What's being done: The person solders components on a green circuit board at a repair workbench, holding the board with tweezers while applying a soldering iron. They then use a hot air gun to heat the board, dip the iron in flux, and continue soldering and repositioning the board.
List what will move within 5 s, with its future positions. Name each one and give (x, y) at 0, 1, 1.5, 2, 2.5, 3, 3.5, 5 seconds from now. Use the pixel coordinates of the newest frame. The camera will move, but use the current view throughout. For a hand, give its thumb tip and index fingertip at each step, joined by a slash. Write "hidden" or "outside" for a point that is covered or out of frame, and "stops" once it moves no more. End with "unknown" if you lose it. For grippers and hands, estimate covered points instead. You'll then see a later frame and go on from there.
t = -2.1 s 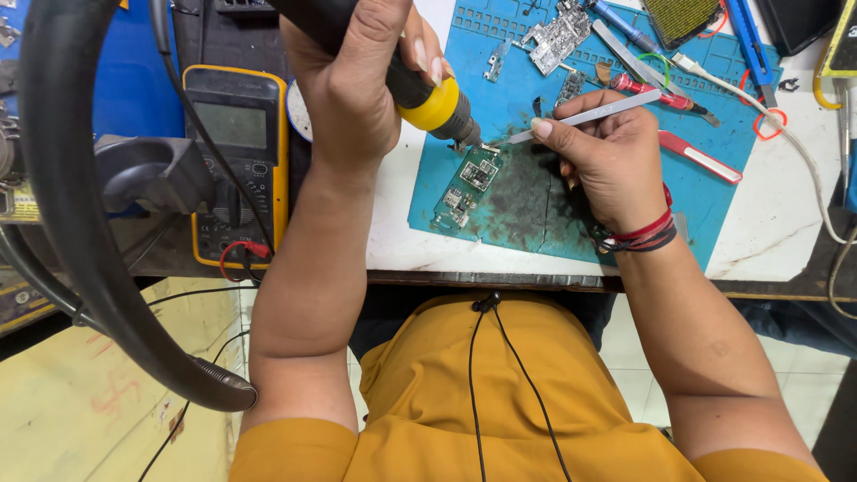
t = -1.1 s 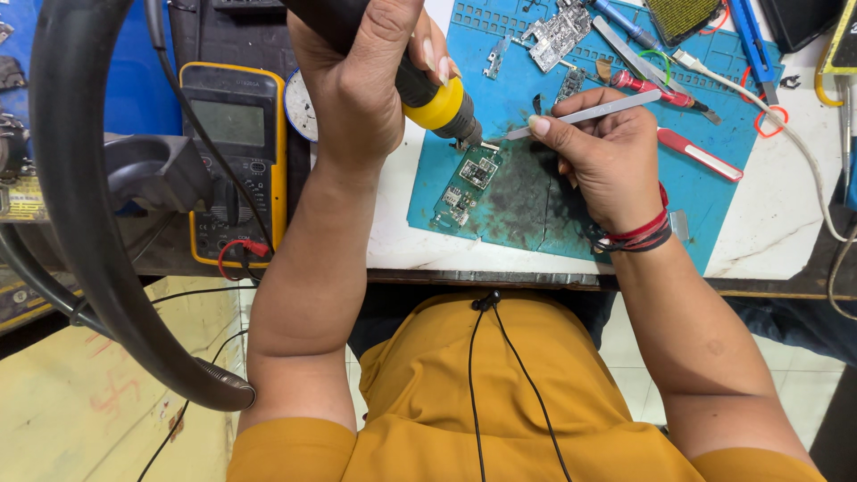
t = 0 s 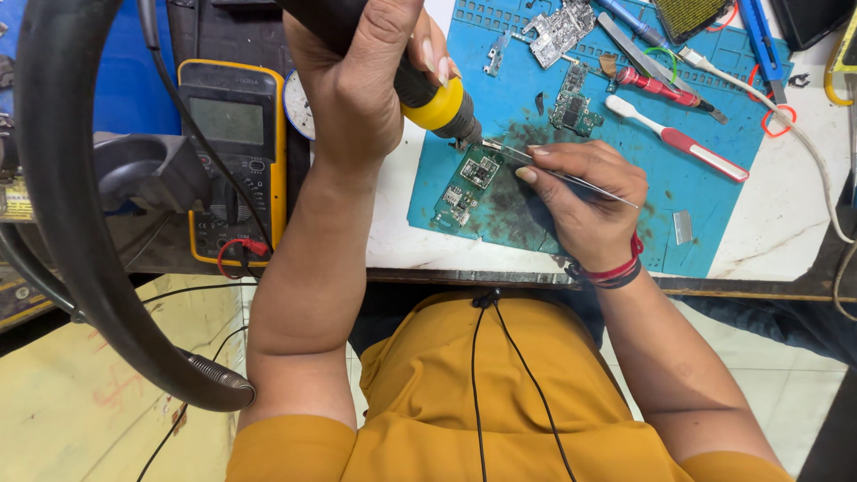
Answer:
black and yellow hot air gun: (412, 86) (413, 85) (442, 110) (441, 109) (437, 104) (427, 98) (410, 89) (400, 86)
metal tweezers: (562, 175) (568, 172) (590, 179) (582, 179) stops
left hand: outside/(417, 43) outside/(413, 35) (442, 11)/(433, 46) (446, 11)/(437, 52) (441, 6)/(442, 49) outside/(431, 38) outside/(405, 43) outside/(391, 48)
right hand: (527, 174)/(537, 157) (532, 169)/(544, 150) (549, 175)/(563, 160) (541, 175)/(555, 160) stops

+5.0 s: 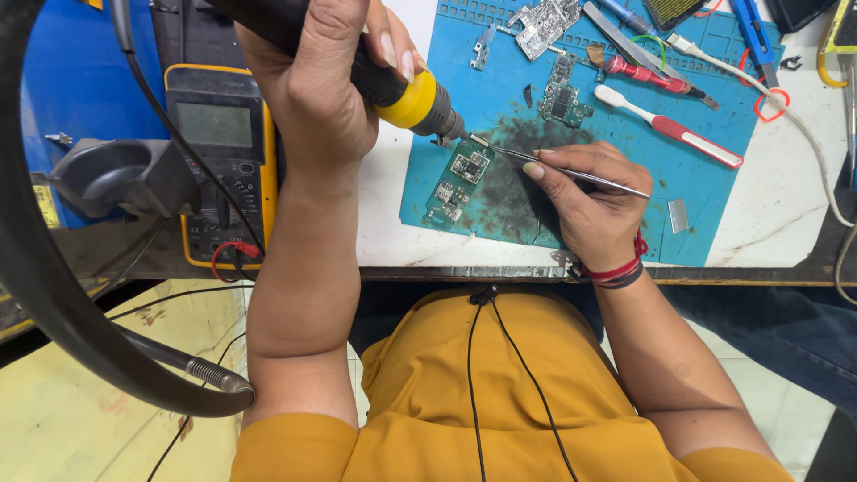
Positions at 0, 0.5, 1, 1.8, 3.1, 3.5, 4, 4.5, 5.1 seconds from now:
black and yellow hot air gun: (383, 84) (384, 86) (384, 86) (388, 103) (131, 192) (140, 208) stops
metal tweezers: (570, 171) (570, 172) (570, 173) (587, 165) (597, 161) (603, 160) (603, 159) (583, 172) (594, 185)
left hand: outside/(371, 47) outside/(372, 43) outside/(371, 39) (317, 12)/(349, 49) (223, 270)/(271, 233) (463, 208)/(441, 170) (436, 197)/(444, 159) (452, 197)/(450, 182) (473, 201)/(465, 193)

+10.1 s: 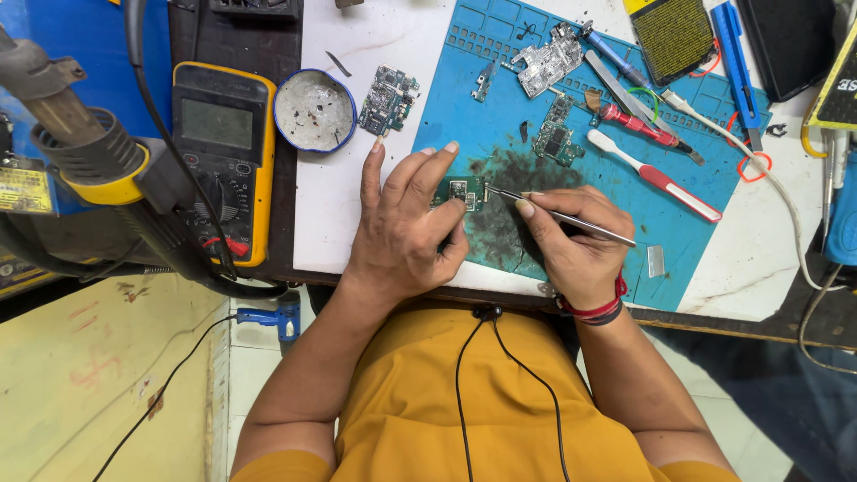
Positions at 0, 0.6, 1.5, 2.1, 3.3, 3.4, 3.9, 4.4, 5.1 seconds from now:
metal tweezers: (561, 217) (572, 210) (502, 201) (515, 216) (517, 235) (514, 236) (509, 235) (522, 225) (528, 226)
green circuit board: (450, 194) (452, 195) (463, 193) (467, 191) (484, 197) stops
round blue flux tin: (315, 111) (315, 111) (314, 114) (313, 108) (430, 193) (432, 192) stops
left hand: (460, 221)/(451, 216) (449, 214)/(437, 180) (361, 151)/(287, 115) (357, 137)/(252, 77) (454, 211)/(403, 155) (454, 211)/(406, 153) (456, 214)/(412, 155) stops
right hand: (528, 203)/(537, 196) (540, 199)/(551, 186) (455, 233)/(491, 187) (473, 229)/(499, 207) (488, 223)/(498, 212) (486, 222)/(494, 211) (482, 221)/(487, 209) (492, 217)/(502, 202) (500, 221)/(511, 208)

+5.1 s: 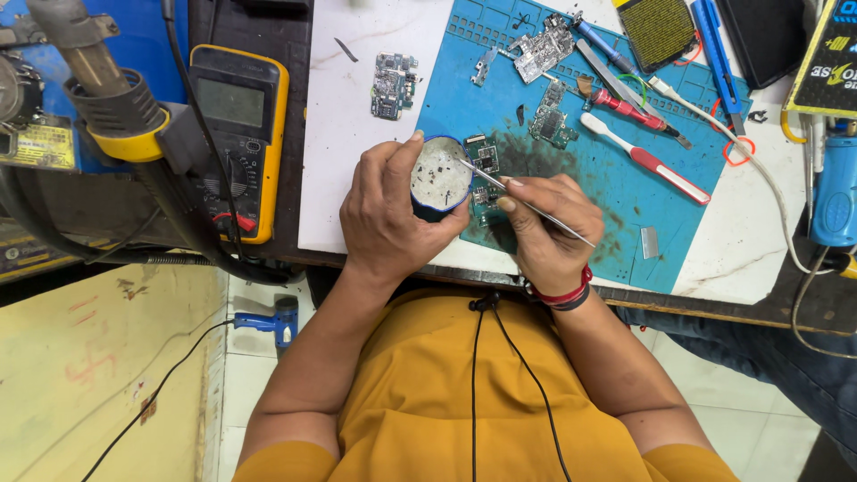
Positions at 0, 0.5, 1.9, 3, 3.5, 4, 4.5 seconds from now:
metal tweezers: (526, 202) (556, 190) (529, 183) (558, 190) (488, 233) (388, 280) (286, 422)
round blue flux tin: (439, 174) (344, 128) (344, 119) stops
left hand: (458, 196)/(416, 134) (381, 154)/(302, 97) (474, 206)/(467, 173) (475, 206)/(466, 170) (452, 209)/(461, 189) (422, 246)/(402, 230) (348, 374)/(340, 352)
right hand: (500, 199)/(511, 185) (526, 183)/(535, 166) (503, 179)/(512, 160) (524, 179)/(539, 165) (479, 221)/(509, 186) (443, 188)/(463, 143) unknown

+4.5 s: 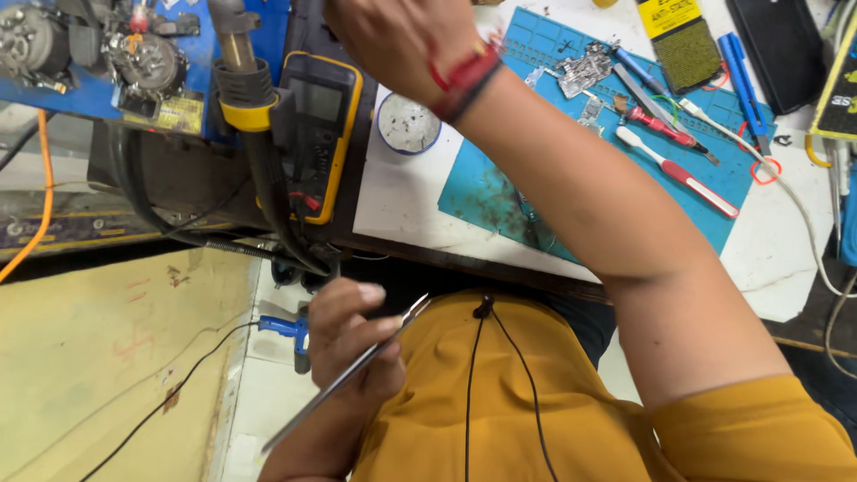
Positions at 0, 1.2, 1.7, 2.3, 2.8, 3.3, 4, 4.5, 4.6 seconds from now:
metal tweezers: (348, 372) hidden (338, 374) (432, 220) (435, 162) (446, 150) (446, 153) stops
blue-gray soldering iron: hidden (317, 281) (659, 238) (723, 215) (576, 186) (589, 199) (578, 212) (570, 206) (569, 206)
left hand: (406, 335)/(400, 315) (311, 338)/(321, 322) (323, 373)/(326, 362) (468, 216)/(462, 196) (485, 171)/(473, 154) (493, 156)/(481, 149) stops

